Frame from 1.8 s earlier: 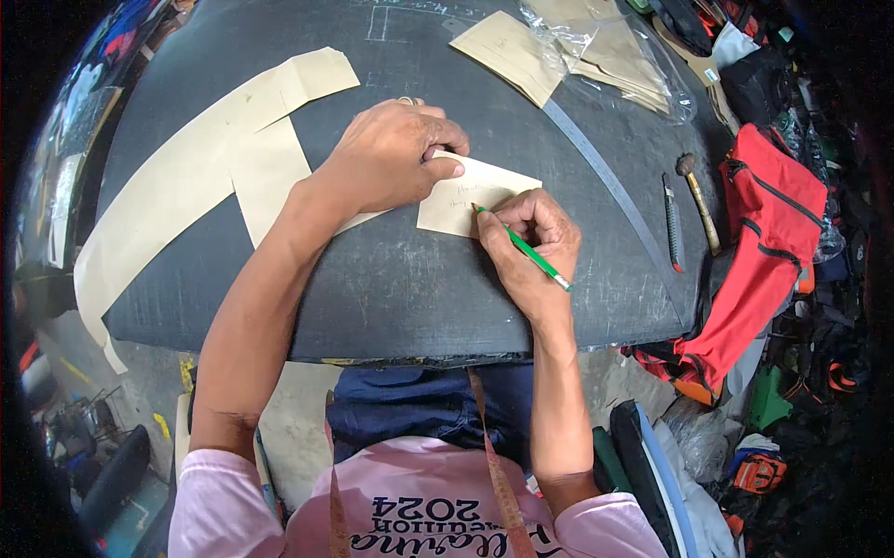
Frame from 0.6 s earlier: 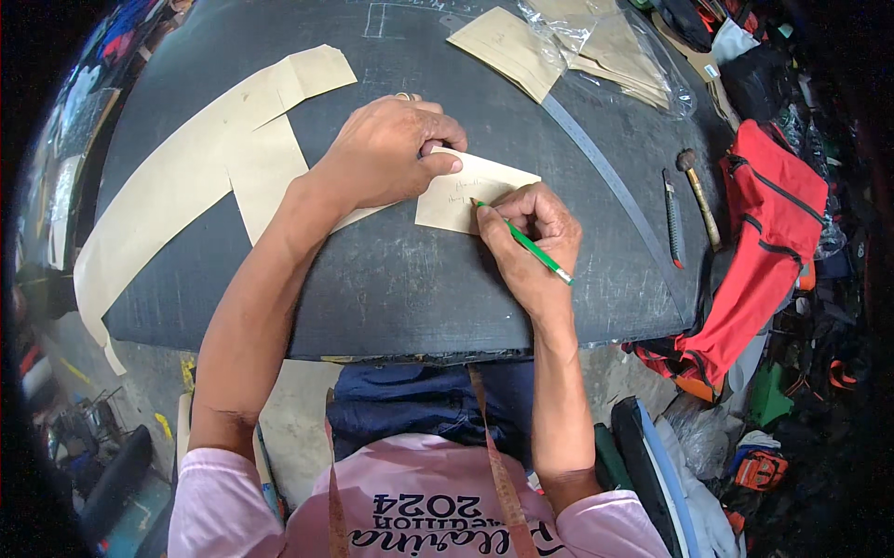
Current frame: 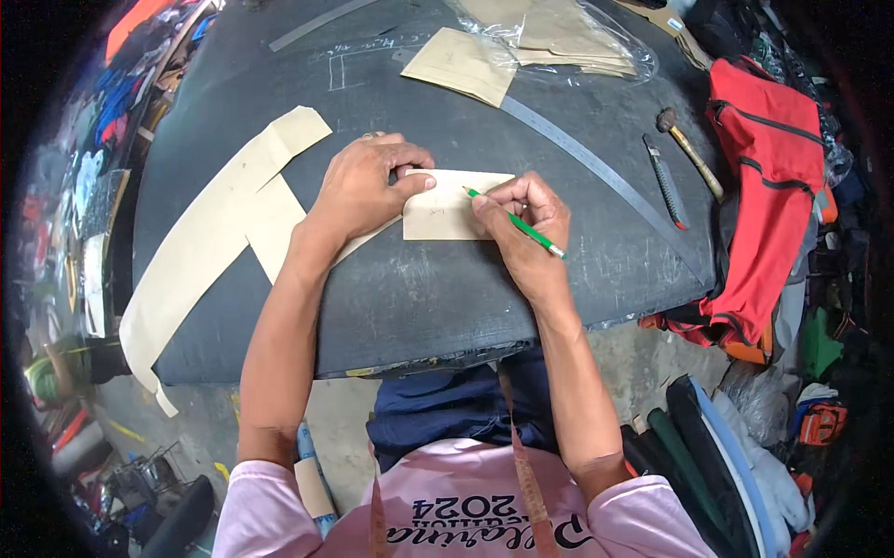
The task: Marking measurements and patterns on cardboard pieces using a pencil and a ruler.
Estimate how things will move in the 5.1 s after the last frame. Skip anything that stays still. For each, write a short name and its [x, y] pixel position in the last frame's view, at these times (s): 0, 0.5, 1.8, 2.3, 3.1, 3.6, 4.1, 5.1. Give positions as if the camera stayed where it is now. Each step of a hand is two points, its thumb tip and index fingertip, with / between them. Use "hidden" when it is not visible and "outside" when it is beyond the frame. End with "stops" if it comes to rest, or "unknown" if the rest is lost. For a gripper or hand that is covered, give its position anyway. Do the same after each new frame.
green pencil: [514, 220] [508, 224] [528, 194] [533, 192] [507, 223] [501, 228] [478, 244] [494, 243]
left hand: [428, 182]/[420, 166] [424, 182]/[416, 166] [421, 160]/[421, 155] [422, 166]/[420, 160] [422, 165]/[420, 160] [425, 174]/[422, 163] stops
right hand: [477, 199]/[491, 211] [471, 201]/[483, 211] [502, 169]/[501, 169] [517, 174]/[508, 158] [474, 201]/[487, 209] [464, 208]/[483, 218] [445, 224]/[467, 235] [458, 217]/[480, 231]

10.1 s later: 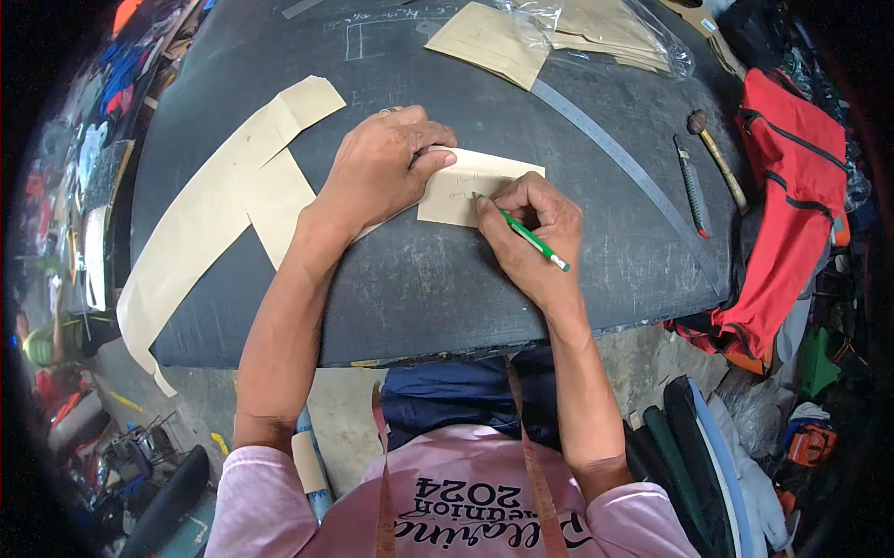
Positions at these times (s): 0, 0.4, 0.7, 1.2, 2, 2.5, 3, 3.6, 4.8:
green pencil: [521, 230] [522, 231] [521, 231] [520, 231] [520, 238] [511, 236] [502, 237] [515, 234] [514, 232]

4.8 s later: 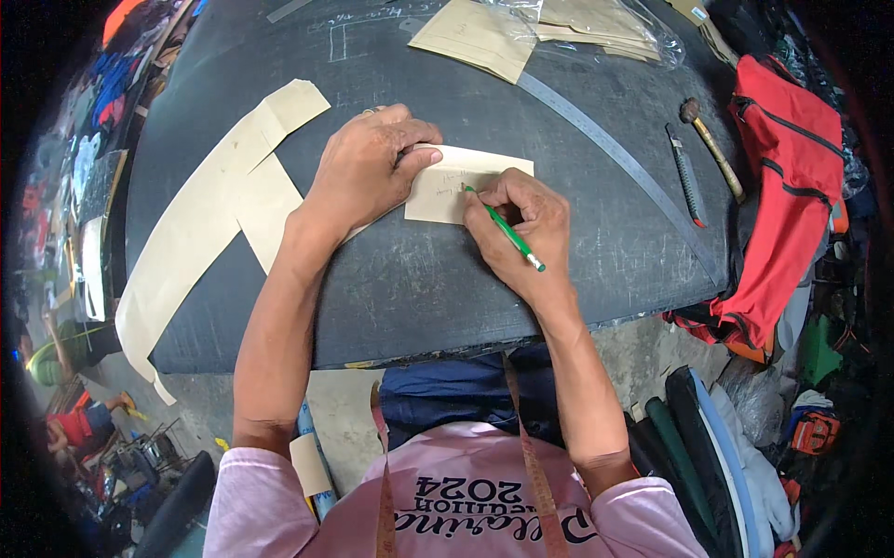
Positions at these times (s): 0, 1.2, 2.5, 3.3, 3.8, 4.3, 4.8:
green pencil: [504, 227] [508, 232] [516, 224] [519, 226] stops

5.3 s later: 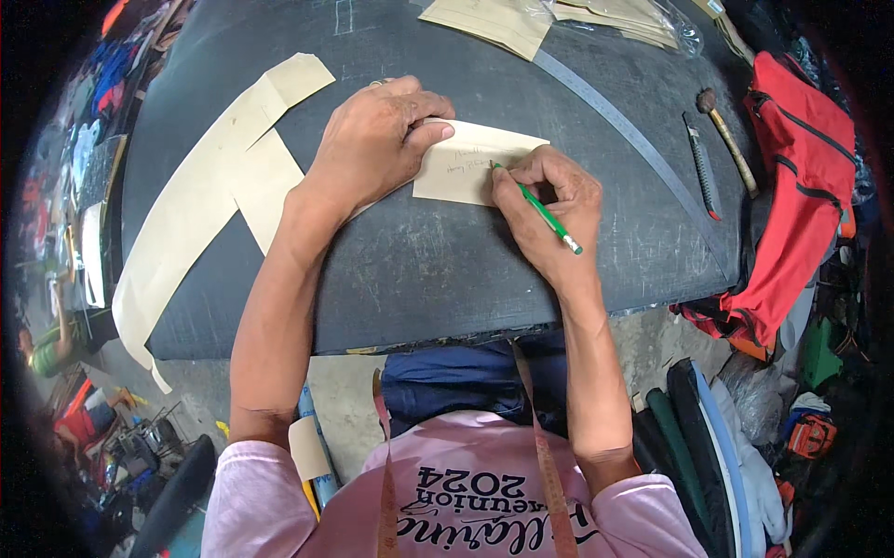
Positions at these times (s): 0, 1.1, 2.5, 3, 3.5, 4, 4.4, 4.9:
green pencil: [536, 206] [539, 198] [537, 199] [537, 199] [537, 199] [545, 195] stops

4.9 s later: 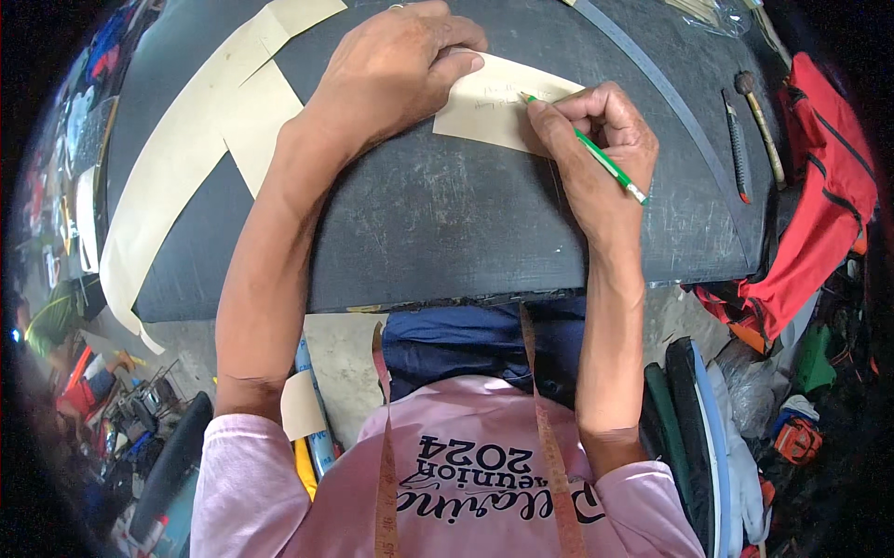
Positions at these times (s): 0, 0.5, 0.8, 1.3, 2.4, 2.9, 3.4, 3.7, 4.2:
green pencil: [585, 145] [586, 146] [588, 150] [587, 150] [584, 146] [603, 140] [659, 148] [649, 137] [637, 138]
small rectangular cardboard piece with writing: [508, 105] [509, 104] [509, 105] [513, 106] [510, 107] [508, 104] [508, 80] [528, 69] [537, 69]
left hand: [473, 57]/[465, 49] [472, 57]/[466, 49] [476, 55]/[472, 49] [479, 58]/[476, 51] [475, 60]/[473, 46] [471, 53]/[472, 48] [457, 19]/[449, 22] [455, 13]/[456, 7] [472, 24]/[479, 2]
right hand: [534, 106]/[553, 122] [534, 108]/[552, 123] [530, 110]/[552, 125] [531, 109]/[551, 126] [535, 106]/[553, 125] [556, 94]/[571, 115] [668, 95]/[623, 91] [566, 96]/[626, 77] [585, 92]/[618, 82]

